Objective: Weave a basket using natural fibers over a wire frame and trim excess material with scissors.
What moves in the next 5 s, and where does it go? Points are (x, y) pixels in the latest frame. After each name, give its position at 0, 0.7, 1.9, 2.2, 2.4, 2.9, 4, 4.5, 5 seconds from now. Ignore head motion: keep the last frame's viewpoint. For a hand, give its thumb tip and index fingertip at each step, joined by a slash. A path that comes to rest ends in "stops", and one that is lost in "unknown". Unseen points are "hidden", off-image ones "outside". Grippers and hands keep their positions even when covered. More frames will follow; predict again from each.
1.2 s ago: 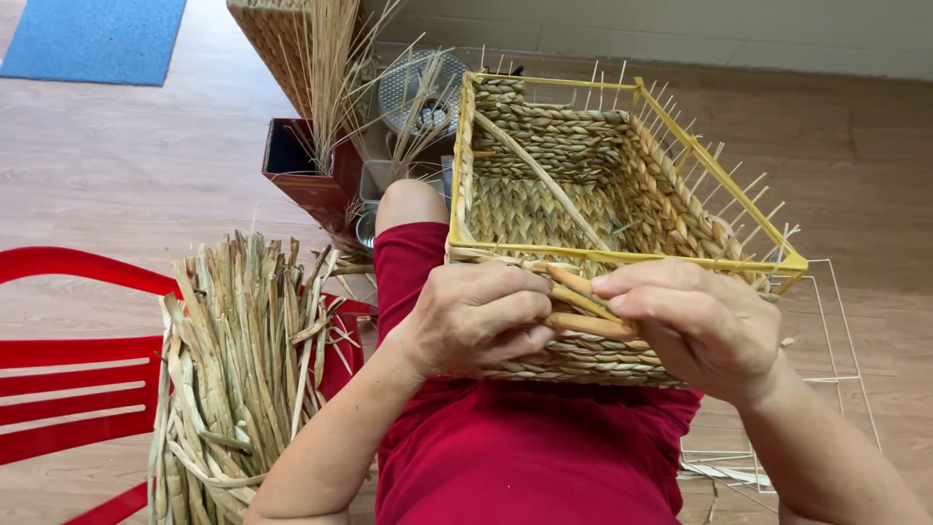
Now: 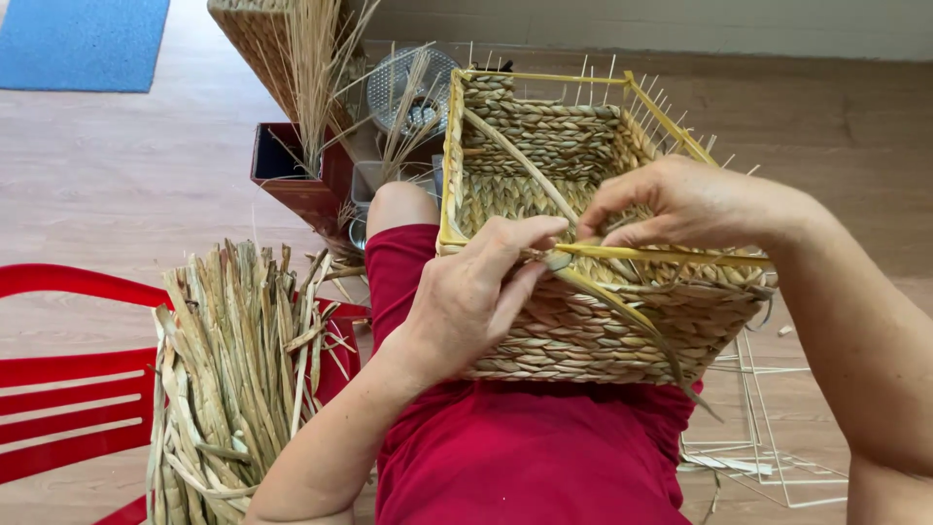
woven basket with yellow wire frame: (583, 241) (574, 244) (571, 226) (569, 227) (570, 226) (571, 213) (576, 216) (578, 214) (582, 220)
long thin dried fiber strand: (634, 318) (639, 335) (672, 354) (658, 320) (646, 325) (634, 316) (675, 403) (665, 390) (634, 336)
thick dried fiber strand: (612, 264) (641, 282) (602, 277) (689, 282) (691, 254) (612, 261) (590, 260) hidden hidden
left hand: (541, 270)/(554, 226) (597, 262)/(630, 225) (556, 264)/(544, 239) (554, 255)/(537, 237) (549, 262)/(535, 238) (546, 255)/(527, 236) (549, 258)/(538, 234) (524, 187)/(556, 208) (545, 239)/(560, 235)
right hand: (603, 251)/(578, 235) (650, 306)/(631, 272) (656, 317)/(623, 316) (687, 295)/(669, 274) (724, 259)/(705, 246) (621, 298)/(638, 292) (589, 292)/(605, 289) (576, 264)/(589, 257) (581, 257)/(576, 218)

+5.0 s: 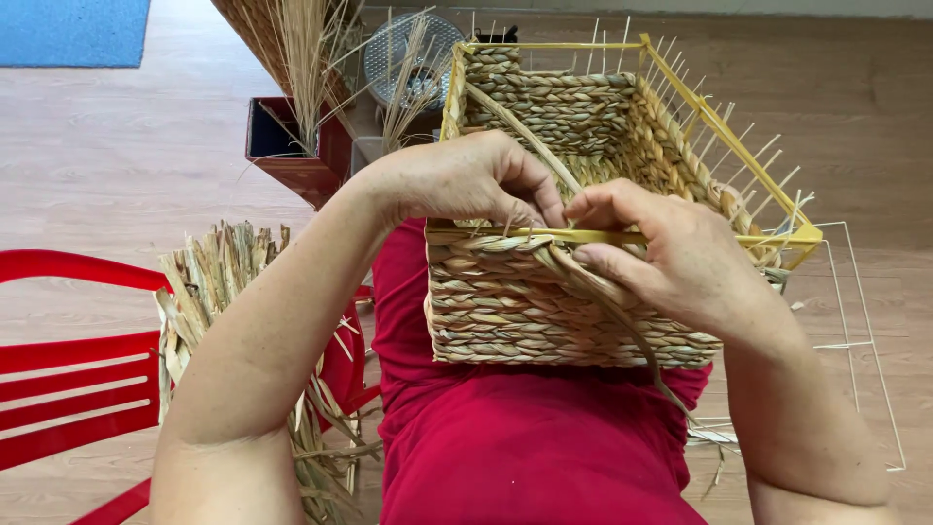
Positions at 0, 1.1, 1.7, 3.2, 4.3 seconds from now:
woven basket with yellow wire frame: (580, 211) (570, 205) (574, 209) (584, 237) (587, 217)
long thin dried fiber strand: (636, 335) (642, 352) hidden (678, 83) (641, 207)
left hand: (541, 233)/(557, 227) (517, 220)/(526, 212) (517, 220)/(520, 209) (522, 278)/(543, 235) (520, 270)/(538, 243)
right hand: (579, 252)/(574, 209) (566, 278)/(587, 250) (589, 228)/(580, 204) outside (598, 170)/(569, 172)

